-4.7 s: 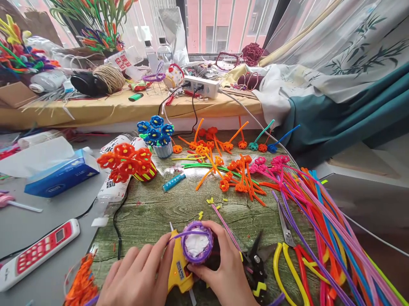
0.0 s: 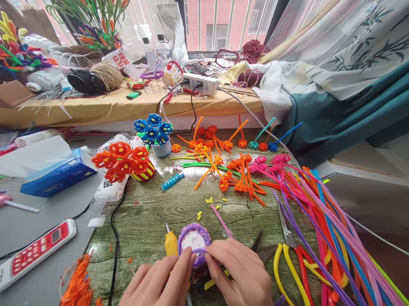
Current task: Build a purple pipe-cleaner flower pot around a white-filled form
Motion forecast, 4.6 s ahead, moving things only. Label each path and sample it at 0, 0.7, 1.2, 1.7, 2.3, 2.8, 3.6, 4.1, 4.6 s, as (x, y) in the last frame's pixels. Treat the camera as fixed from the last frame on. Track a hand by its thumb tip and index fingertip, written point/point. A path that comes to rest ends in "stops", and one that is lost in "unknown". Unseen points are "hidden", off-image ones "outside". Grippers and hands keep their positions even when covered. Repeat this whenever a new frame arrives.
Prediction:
purple pipe-cleaner pot with white filling: (194, 244) (194, 244) (195, 243) (196, 245) (196, 245) (196, 246) (192, 246) (186, 245) (181, 249)
single purple pipe cleaner: (194, 251) (189, 236) (186, 228) (190, 227) (192, 228) (191, 231) (189, 230) (176, 237) (176, 235)
right hand: (211, 256)/(203, 259) (208, 255)/(210, 239) (186, 271)/(196, 221) (185, 267)/(200, 230) (197, 268)/(200, 241) (196, 265)/(203, 242) (194, 268)/(195, 245) (188, 263)/(193, 247) (195, 267)/(190, 255)

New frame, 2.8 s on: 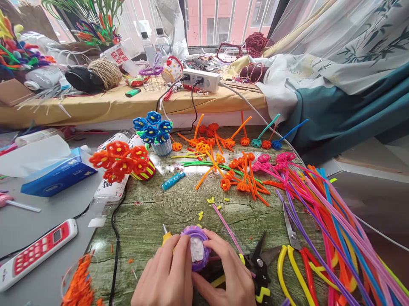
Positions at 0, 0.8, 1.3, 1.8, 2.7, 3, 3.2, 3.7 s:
purple pipe-cleaner pot with white filling: (197, 248) (193, 248) (187, 247) (182, 251) (186, 250) stops
single purple pipe cleaner: (192, 232) (190, 231) (177, 238) (177, 237) (181, 231) stops
right hand: (198, 268)/(205, 244) (195, 271)/(196, 247) (189, 265)/(195, 249) (196, 270)/(192, 257) (194, 260)/(189, 242) (194, 256)/(191, 245) (196, 250)/(193, 246) (192, 263)/(193, 251)

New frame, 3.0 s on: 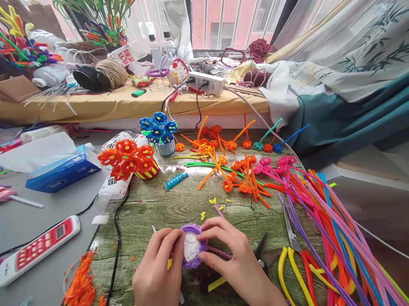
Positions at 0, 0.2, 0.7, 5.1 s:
purple pipe-cleaner pot with white filling: (191, 247) (191, 247) (191, 248) (185, 256)
single purple pipe cleaner: (187, 229) (186, 229) (187, 230) (174, 248)
right hand: (198, 254)/(195, 244) (200, 248)/(196, 244) (195, 261)/(197, 249) (187, 267)/(189, 243)

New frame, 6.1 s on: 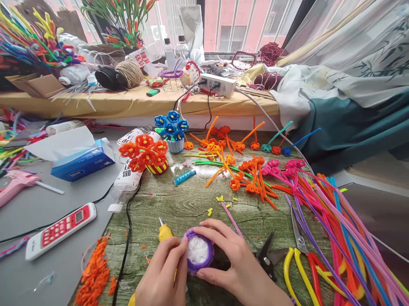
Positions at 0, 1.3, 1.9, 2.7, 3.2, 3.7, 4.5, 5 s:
purple pipe-cleaner pot with white filling: (198, 251) (199, 245) (196, 247) (198, 240) (199, 242) (197, 243) (193, 248) (194, 248)
single purple pipe cleaner: (189, 235) (192, 229) (185, 238) (190, 225) (194, 225) (189, 231) (188, 233) (191, 231)
right hand: (199, 273)/(192, 232) (195, 265)/(198, 232) (194, 262)/(200, 234) (189, 269)/(198, 223) (191, 264)/(200, 229) (197, 260)/(202, 232) (191, 263)/(197, 239) (190, 265)/(194, 238)

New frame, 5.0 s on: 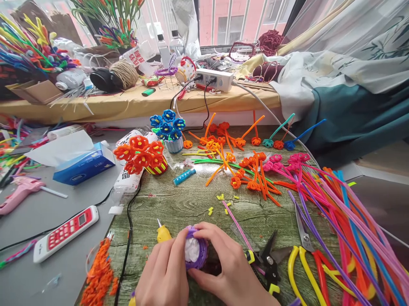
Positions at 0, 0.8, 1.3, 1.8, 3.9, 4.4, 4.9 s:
purple pipe-cleaner pot with white filling: (194, 249) (193, 246) (193, 246) (191, 245) (188, 249) (188, 250) (185, 253)
single purple pipe cleaner: (190, 232) (186, 233) (187, 233) (186, 232) (183, 236) (182, 234) (179, 240)
left hand: (180, 246)/(185, 231) (179, 250)/(180, 242) (177, 248)/(183, 238) (178, 247)/(179, 240) (173, 251)/(175, 243) (174, 248)/(178, 240) (174, 251)/(176, 249)
right hand: (190, 266)/(193, 239) (191, 263)/(199, 236) (194, 261)/(195, 237) (189, 261)/(197, 238) (181, 265)/(190, 236) (187, 261)/(186, 237) (184, 276)/(192, 244)

